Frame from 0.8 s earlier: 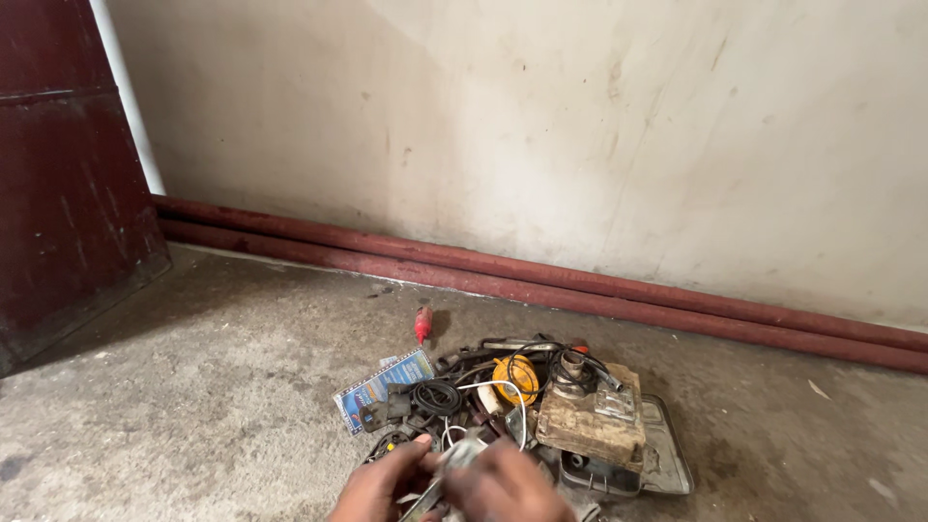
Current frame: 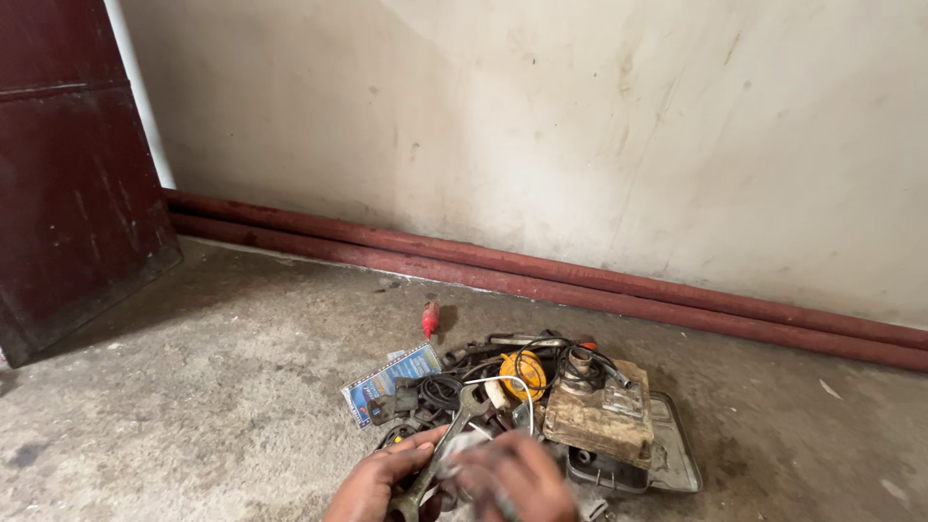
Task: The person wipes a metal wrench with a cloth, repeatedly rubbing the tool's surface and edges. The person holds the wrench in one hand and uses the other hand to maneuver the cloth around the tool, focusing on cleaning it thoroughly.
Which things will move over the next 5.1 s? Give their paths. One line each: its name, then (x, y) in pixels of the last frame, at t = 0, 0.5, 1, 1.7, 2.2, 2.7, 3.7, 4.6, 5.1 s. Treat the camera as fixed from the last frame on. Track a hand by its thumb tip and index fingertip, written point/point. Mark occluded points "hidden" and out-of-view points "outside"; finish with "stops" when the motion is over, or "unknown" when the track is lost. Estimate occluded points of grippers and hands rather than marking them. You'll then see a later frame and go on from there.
metal open-end wrench: (439, 451) (457, 453) (456, 468) (475, 478) (457, 494) (436, 513) (488, 484) (461, 477) hidden
dirty pale cloth: (467, 454) (446, 476) (522, 411) (471, 472) (485, 466) (472, 487) (520, 451) (522, 482) (461, 503)
left hand: (422, 446)/(447, 431) (437, 453)/(463, 440) (429, 452)/(457, 454) (448, 495)/(466, 470) (448, 494)/(471, 484) (423, 490)/(451, 473) (470, 484)/(431, 432) (441, 488)/(441, 445) (453, 509)/(466, 478)
right hand: (465, 480)/(463, 470) (438, 489)/(453, 482) (522, 434)/(513, 420) (478, 489)/(475, 482) (474, 492)/(480, 478) (460, 512)/(461, 500) (509, 475)/(510, 462) (505, 485)/(518, 431) (496, 496)/(484, 478)

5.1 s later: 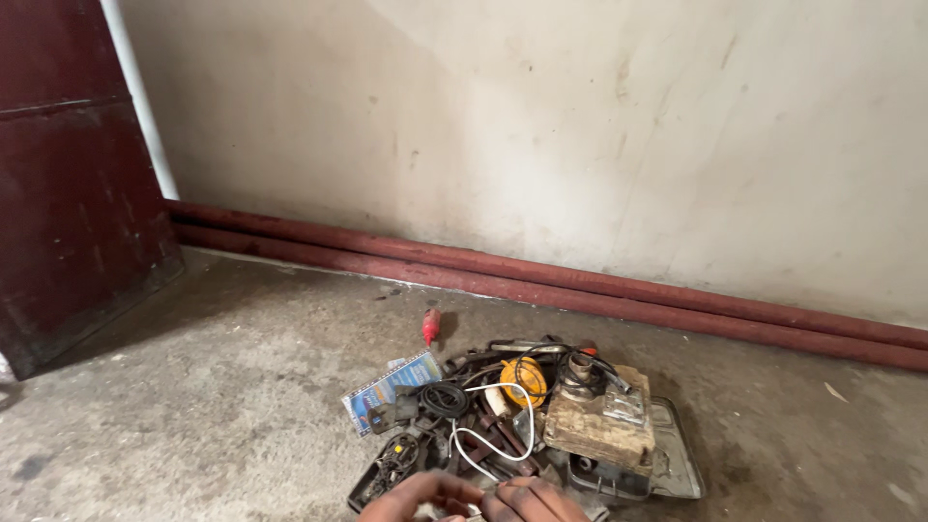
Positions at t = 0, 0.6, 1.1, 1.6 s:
dirty pale cloth: (467, 516) (508, 507) stops
left hand: outside/(472, 490) (455, 484)/(460, 457) (480, 447)/(499, 392) (485, 418)/(500, 360)
right hand: (503, 508)/(490, 491) (512, 485)/(499, 450) (545, 441)/(533, 392) (540, 406)/(529, 365)

